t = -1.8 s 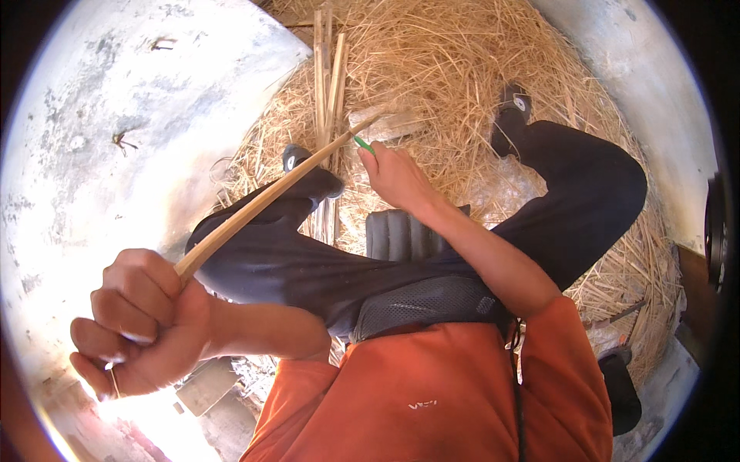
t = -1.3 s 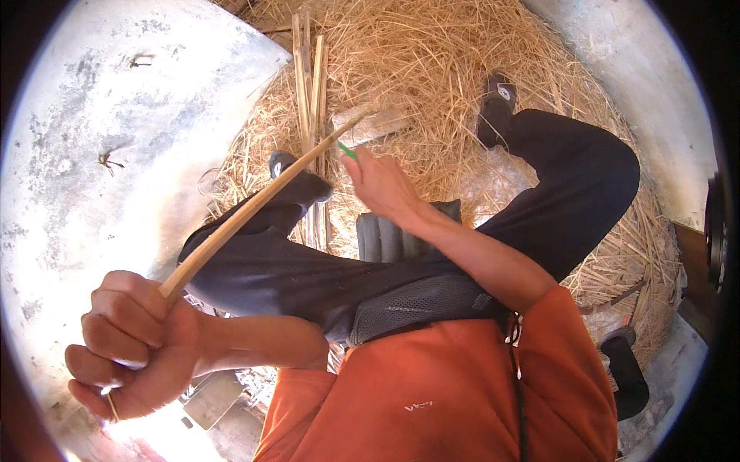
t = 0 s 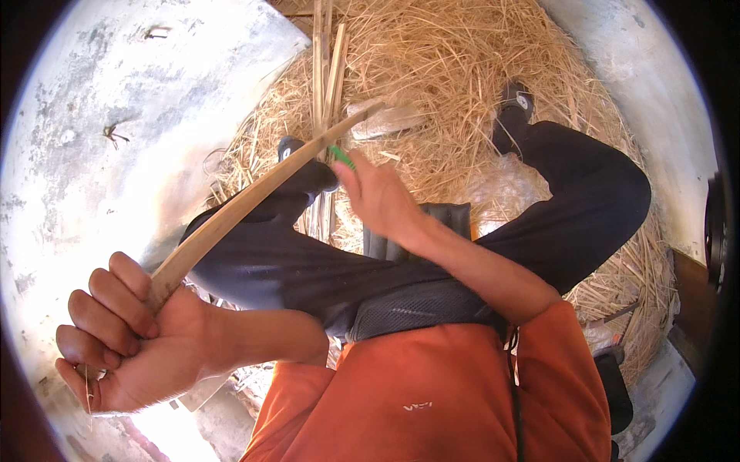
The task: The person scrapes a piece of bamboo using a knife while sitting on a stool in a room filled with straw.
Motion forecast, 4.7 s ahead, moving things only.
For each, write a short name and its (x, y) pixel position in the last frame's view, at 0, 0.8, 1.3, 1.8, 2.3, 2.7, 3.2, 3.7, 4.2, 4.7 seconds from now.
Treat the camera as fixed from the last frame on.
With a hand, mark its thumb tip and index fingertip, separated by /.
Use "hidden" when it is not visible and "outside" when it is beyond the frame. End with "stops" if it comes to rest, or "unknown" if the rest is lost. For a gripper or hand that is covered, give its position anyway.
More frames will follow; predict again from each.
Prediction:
long bamboo strip: (272, 181) (291, 183) (283, 190) (269, 211) (301, 215) (306, 209) (301, 218) hidden hidden hidden
green-handled knife: (338, 154) (383, 127) (327, 150) (301, 211) (324, 197) (349, 201) (341, 182) (374, 153) (380, 166) (359, 168)
left hand: (54, 340)/(114, 353) (62, 381)/(128, 381) (86, 403)/(139, 380) (103, 414)/(150, 385) (131, 457)/(182, 404) (177, 448)/(209, 413) (175, 451)/(203, 412) unknown
right hand: (343, 164)/(356, 168) (386, 137)/(398, 143) (331, 163)/(339, 173) (318, 230)/(336, 223) (349, 218)/(358, 223) (359, 211)/(375, 217) (356, 194)/(374, 209) (386, 157)/(401, 178) (384, 180)/(398, 194) (368, 177)/(386, 190)

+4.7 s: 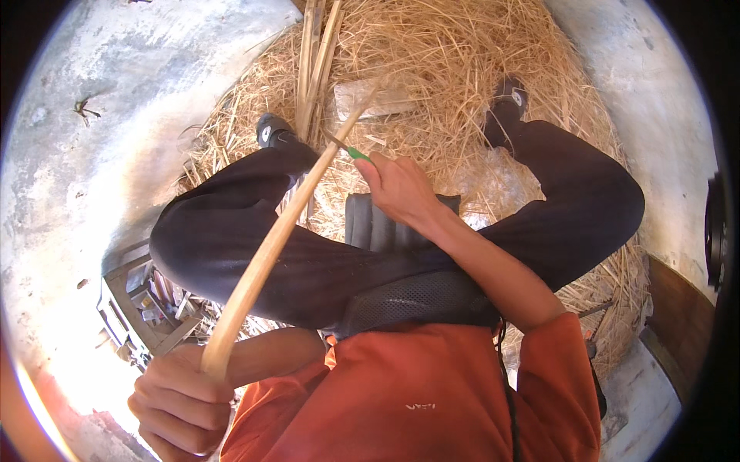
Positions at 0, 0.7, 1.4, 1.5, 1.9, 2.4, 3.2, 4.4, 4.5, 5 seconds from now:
long bamboo strip: hidden hidden (279, 208) (277, 217) (289, 210) (294, 207) (270, 229) (286, 202) (271, 200) (268, 211)
green-handled knife: (351, 151) (405, 134) (325, 200) (348, 157) (362, 139) (411, 124) (298, 257) (390, 130) (369, 130) (326, 169)
right hand: (362, 162)/(379, 177) (413, 133)/(414, 130) (342, 208)/(358, 212) (352, 175)/(368, 186) (368, 148)/(385, 169) (409, 124)/(412, 138) (322, 274)/(339, 274) (397, 132)/(409, 159) (377, 139)/(392, 169) (340, 182)/(360, 200)

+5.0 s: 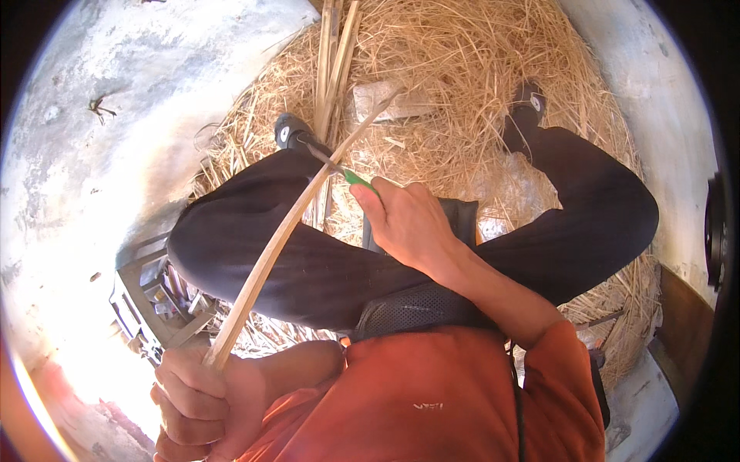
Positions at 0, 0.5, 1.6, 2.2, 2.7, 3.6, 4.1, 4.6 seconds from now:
long bamboo strip: (291, 219) (309, 212) (300, 225) (302, 225) (301, 213) (322, 226) (317, 204) (292, 216)
green-handled knife: (348, 176) (382, 126) (362, 144) (379, 119) (414, 104) (386, 161) (400, 130) (349, 204)
left hand: outside/(230, 428) outside/(226, 426) (142, 435)/(196, 424) (154, 437)/(204, 423) (170, 454)/(208, 418) outside/(238, 437) (149, 403)/(168, 424) (165, 452)/(208, 433)
right hand: (362, 190)/(381, 206) (387, 135)/(401, 163) (369, 152)/(380, 173) (381, 132)/(395, 151) (419, 102)/(424, 120) (390, 180)/(405, 193) (412, 129)/(420, 153) (359, 224)/(379, 237)

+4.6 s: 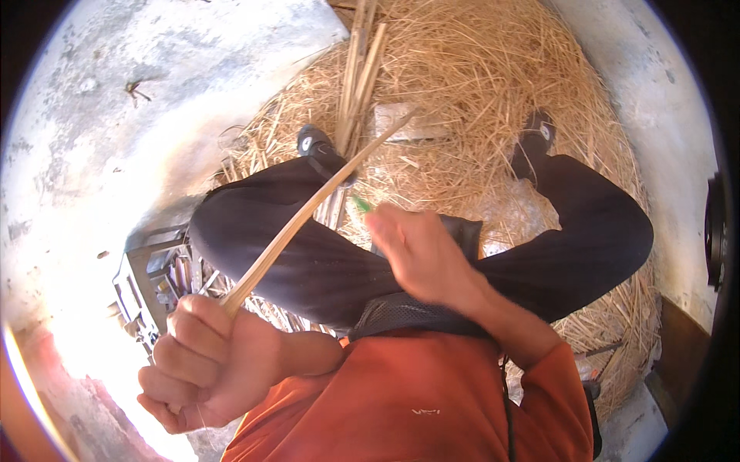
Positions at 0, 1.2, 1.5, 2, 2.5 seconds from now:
long bamboo strip: (312, 204) (326, 203) (327, 218) (324, 197) (330, 184)
green-handled knife: (361, 204) (353, 186) (389, 152) (373, 165) (444, 146)
left hand: (155, 403)/(203, 390) (146, 385)/(200, 383) (152, 385)/(205, 384) (152, 388)/(189, 376) (178, 384)/(191, 373)
right hand: (368, 221)/(385, 238) (362, 199)/(378, 204) (394, 172)/(405, 177) (387, 169)/(398, 193) (442, 152)/(449, 162)

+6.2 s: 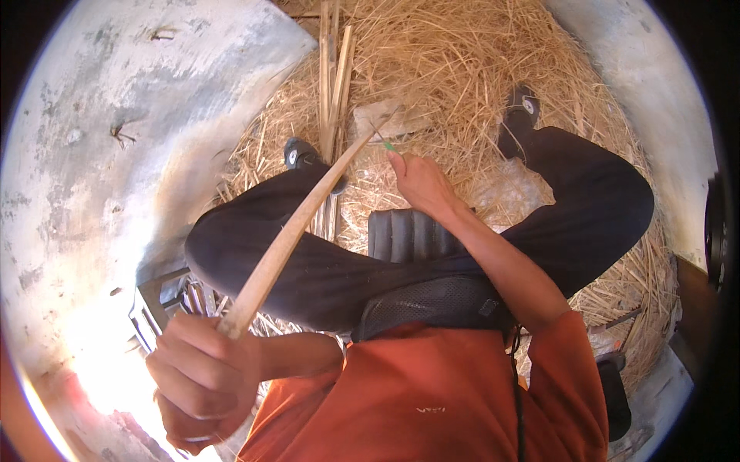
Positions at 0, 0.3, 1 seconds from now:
long bamboo strip: hidden (285, 209) (251, 235)
green-handled knife: (387, 146) (370, 148) (296, 264)
right hand: (390, 152)/(403, 173) (376, 154)/(388, 178) (314, 283)/(336, 283)

